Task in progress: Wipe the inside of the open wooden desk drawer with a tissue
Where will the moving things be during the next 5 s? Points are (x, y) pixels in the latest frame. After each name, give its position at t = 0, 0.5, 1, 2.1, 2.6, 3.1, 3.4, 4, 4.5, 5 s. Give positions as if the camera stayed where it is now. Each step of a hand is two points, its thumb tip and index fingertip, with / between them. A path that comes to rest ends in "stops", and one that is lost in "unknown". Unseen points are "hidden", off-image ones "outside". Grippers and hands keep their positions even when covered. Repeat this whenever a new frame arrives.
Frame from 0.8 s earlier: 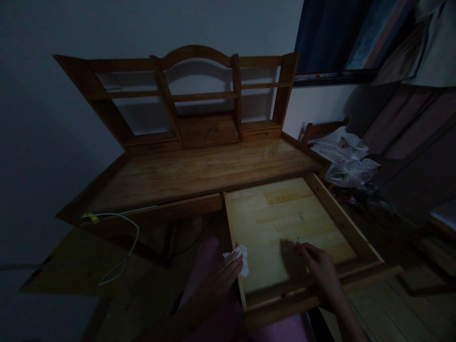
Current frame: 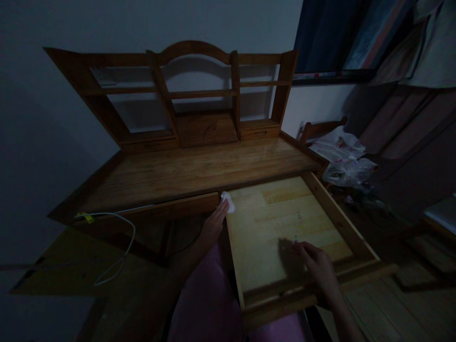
white tissue: (228, 201) (233, 234) (239, 279) (235, 250) (233, 241) (230, 220) (227, 205) (239, 268) (242, 289) (230, 222)
left hand: (218, 221)/(230, 204) (218, 254)/(235, 238) (225, 295)/(242, 284) (220, 267)/(238, 256) (220, 256)/(235, 246) (219, 233)/(232, 223) (213, 223)/(231, 208) (223, 286)/(240, 274) (228, 309)/(244, 294) (219, 235)/(233, 225)

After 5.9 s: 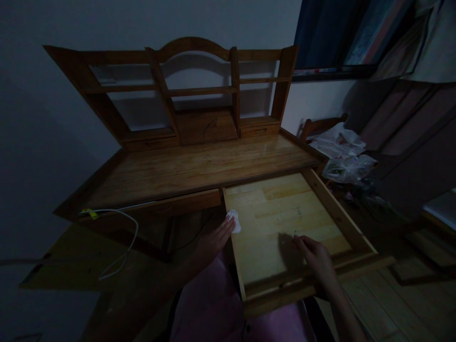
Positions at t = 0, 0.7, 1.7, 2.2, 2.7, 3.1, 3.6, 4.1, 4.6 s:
white tissue: (234, 220) (239, 241) (246, 266) (255, 277) (255, 281) (256, 284) (259, 267) (258, 282) (259, 265)
left hand: (221, 236)/(236, 224) (225, 256)/(240, 248) (244, 264)/(256, 260) (246, 276)/(249, 276) unknown

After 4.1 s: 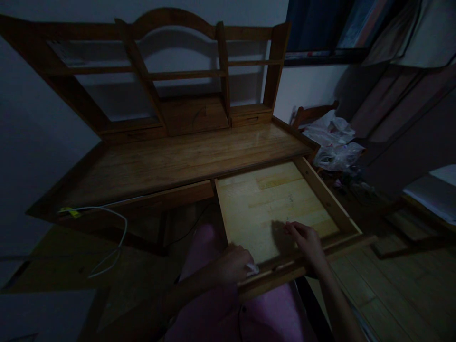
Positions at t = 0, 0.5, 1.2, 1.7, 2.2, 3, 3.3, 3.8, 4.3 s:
white tissue: (252, 268) (252, 252) (246, 230) (244, 261) (244, 273) (234, 229) (230, 225) (201, 208) (191, 217)
left hand: (249, 271)/(249, 276) (245, 253)/(253, 254) (237, 235)/(251, 229) (236, 256)/(243, 261) (241, 271)/(238, 276) (233, 228)/(242, 223) (231, 219)/(233, 217) (202, 207)/(200, 203) (191, 216)/(190, 212)
right hand: (288, 224)/(285, 231) (289, 224)/(285, 232) (289, 224)/(285, 231) (289, 224)/(286, 232) (289, 224)/(286, 232) (289, 223)/(286, 232) (289, 224)/(286, 232) (260, 239)/(262, 245) (231, 259)/(232, 265)

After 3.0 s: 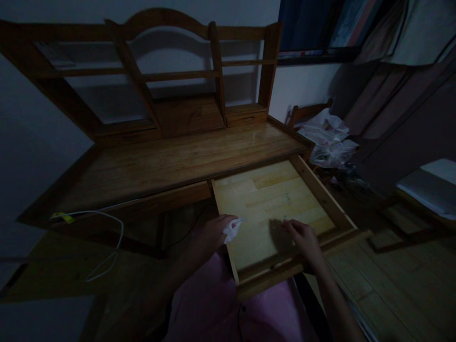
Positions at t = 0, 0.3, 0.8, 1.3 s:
white tissue: (232, 229) (227, 225) (197, 209) (188, 218)
left hand: (230, 228)/(239, 223) (228, 219)/(230, 217) (199, 208)/(197, 204) (188, 217)/(187, 213)
right hand: (286, 222)/(283, 230) (286, 222)/(283, 230) (257, 238)/(260, 244) (229, 259)/(230, 265)

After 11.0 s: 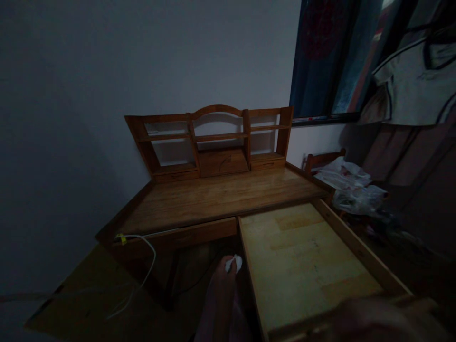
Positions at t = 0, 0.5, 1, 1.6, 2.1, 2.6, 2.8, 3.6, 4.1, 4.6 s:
white tissue: (234, 263) (235, 263) (230, 244) (242, 269) (240, 242) (236, 267) (236, 244) (236, 239) (239, 236) (234, 239)
left hand: (233, 259)/(235, 259) (235, 260)/(236, 258) (230, 250)/(230, 237) (245, 273)/(245, 259) (249, 243)/(246, 232) (240, 266)/(237, 256) (240, 244)/(239, 237) (237, 239)/(235, 231) (247, 240)/(240, 232) (240, 241)/(237, 234)

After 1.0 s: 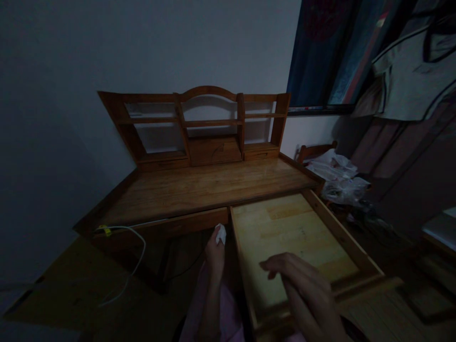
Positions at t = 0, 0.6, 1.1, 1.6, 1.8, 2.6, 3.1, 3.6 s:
white tissue: (221, 234) (232, 257) (231, 232) (226, 256) (227, 234) (227, 229) (230, 226) (225, 229)
left hand: (220, 239)/(221, 227) (235, 261)/(236, 247) (240, 233)/(237, 222) (230, 255)/(228, 245) (231, 234)/(230, 227) (228, 229)/(226, 221) (238, 230)/(231, 222) (231, 231)/(229, 224)
right hand: (284, 282)/(264, 275) (325, 268)/(318, 262) (322, 270)/(318, 266) stops

